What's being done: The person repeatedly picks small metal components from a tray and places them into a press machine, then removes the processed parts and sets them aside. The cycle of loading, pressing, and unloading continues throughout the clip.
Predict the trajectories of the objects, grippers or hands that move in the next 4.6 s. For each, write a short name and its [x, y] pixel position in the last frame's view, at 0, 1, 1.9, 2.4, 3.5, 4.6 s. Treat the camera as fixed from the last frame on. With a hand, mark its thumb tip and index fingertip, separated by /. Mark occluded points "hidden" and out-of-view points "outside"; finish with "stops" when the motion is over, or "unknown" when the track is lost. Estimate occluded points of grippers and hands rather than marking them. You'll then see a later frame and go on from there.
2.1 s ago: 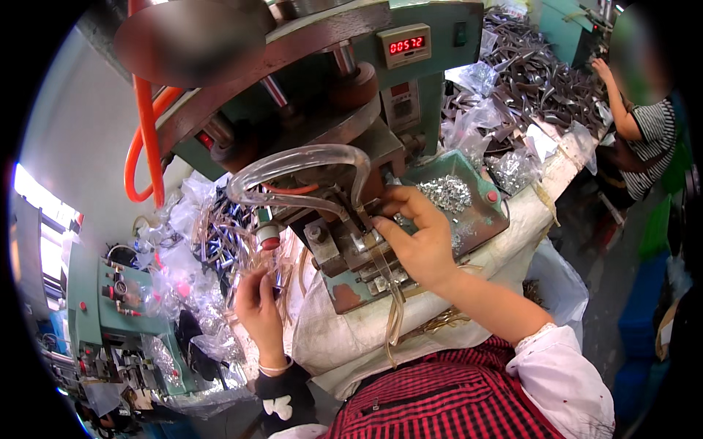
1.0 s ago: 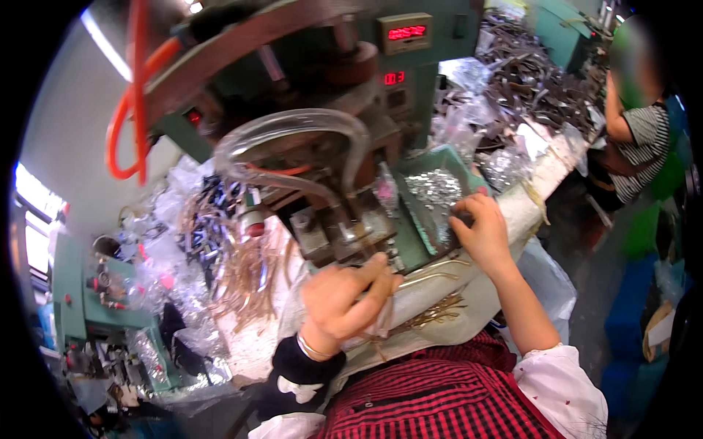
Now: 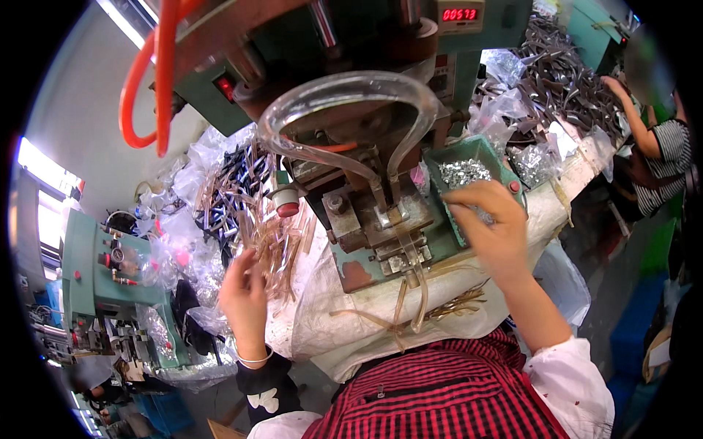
translucent tan eyeglass temple arm: [246, 236] [416, 268] [417, 266] [417, 266] hidden hidden
translucent tan eyeglass temple arm: hidden hidden hidden [267, 230] [320, 257] [432, 261]
left hand: [267, 272]/[255, 257] [422, 265]/[423, 260] [269, 255]/[267, 249] [274, 238]/[272, 233] [344, 263]/[341, 261] [234, 292]/[228, 285]
right hand: [455, 210]/[452, 199] [475, 206]/[472, 190] [465, 179]/[464, 171] [439, 209]/[439, 192] [433, 237]/[405, 168] [481, 202]/[481, 196]

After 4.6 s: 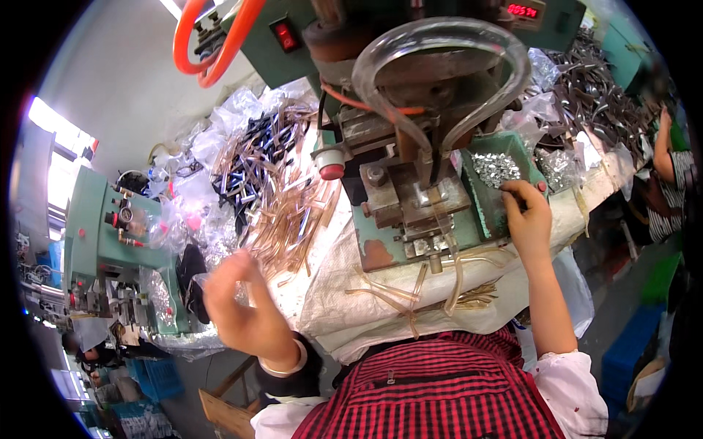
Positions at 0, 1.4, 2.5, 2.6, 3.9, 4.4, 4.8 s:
translucent tan eyeglass temple arm: hidden [434, 234] [453, 249] [453, 249] hidden hidden hidden
left hand: [249, 263]/[244, 255] [441, 273]/[456, 253] [391, 284]/[384, 274] [362, 269]/[354, 262] [442, 244]/[448, 242] [443, 240]/[452, 237] [284, 259]/[282, 256]
right hand: [507, 197]/[508, 190] [492, 185]/[491, 165] [511, 191]/[511, 182] [511, 191]/[511, 183] [483, 192]/[477, 173] [507, 201]/[511, 195] [512, 194]/[512, 188]

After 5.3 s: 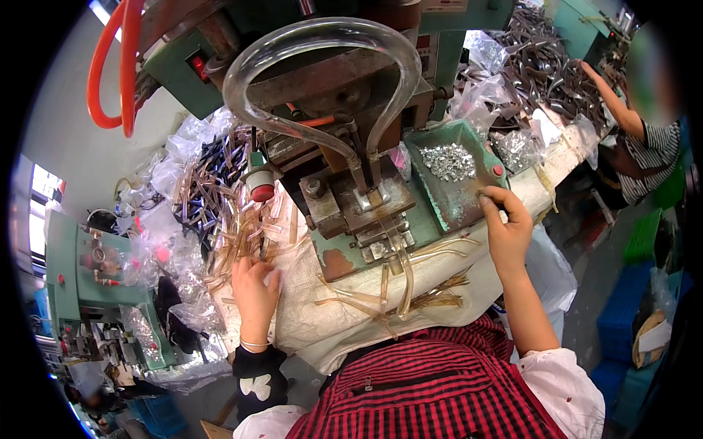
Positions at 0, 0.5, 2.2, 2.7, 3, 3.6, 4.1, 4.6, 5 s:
translucent tan eyeglass temple arm: hidden hidden hidden hidden hidden [496, 245] [380, 259] [390, 258] [424, 242]
left hand: [279, 277]/[271, 274] [281, 282]/[278, 281] [559, 408]/[548, 399] [560, 409]/[549, 403] [558, 414]/[549, 409] [462, 310]/[472, 279] [392, 252]/[401, 245] [400, 238]/[405, 236] [245, 294]/[242, 286]
right hand: [482, 202]/[480, 193] [378, 179]/[389, 146] unknown

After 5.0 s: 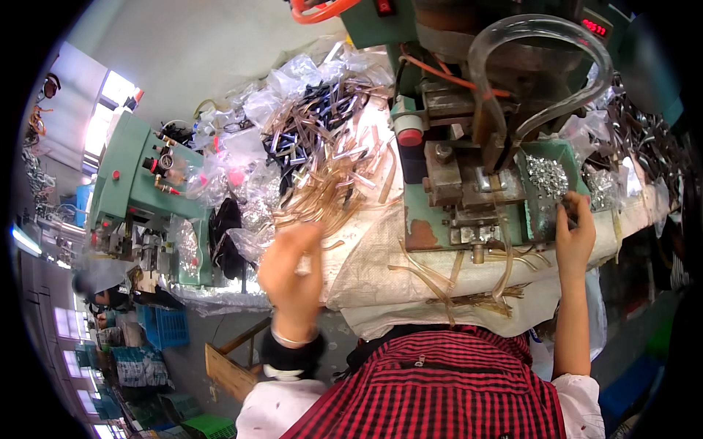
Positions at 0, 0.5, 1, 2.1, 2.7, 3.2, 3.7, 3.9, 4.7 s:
translucent tan eyeglass temple arm: [506, 239] [506, 239] [479, 235] hidden hidden hidden hidden hidden hidden
translucent tan eyeglass temple arm: [316, 238] [322, 220] [333, 194] [502, 245] [502, 245] [489, 233] hidden hidden hidden
translucent tan eyeglass temple arm: hidden hidden hidden hidden hidden [335, 192] [475, 243] [466, 239] [491, 242]
left hand: [324, 238]/[327, 229] [279, 220]/[278, 218] [343, 189]/[346, 183] [439, 263]/[446, 254] [321, 200]/[316, 194] [348, 181]/[365, 183] [501, 237]/[509, 234] [499, 233]/[505, 233] [346, 205]/[347, 198]
right hand: [561, 206]/[563, 201] [571, 220]/[571, 209] [496, 168]/[512, 140] [547, 210]/[551, 205] [566, 216]/[565, 206] [494, 170]/[506, 141] [538, 195]/[535, 175] [569, 190]/[570, 174] [547, 185]/[549, 177]

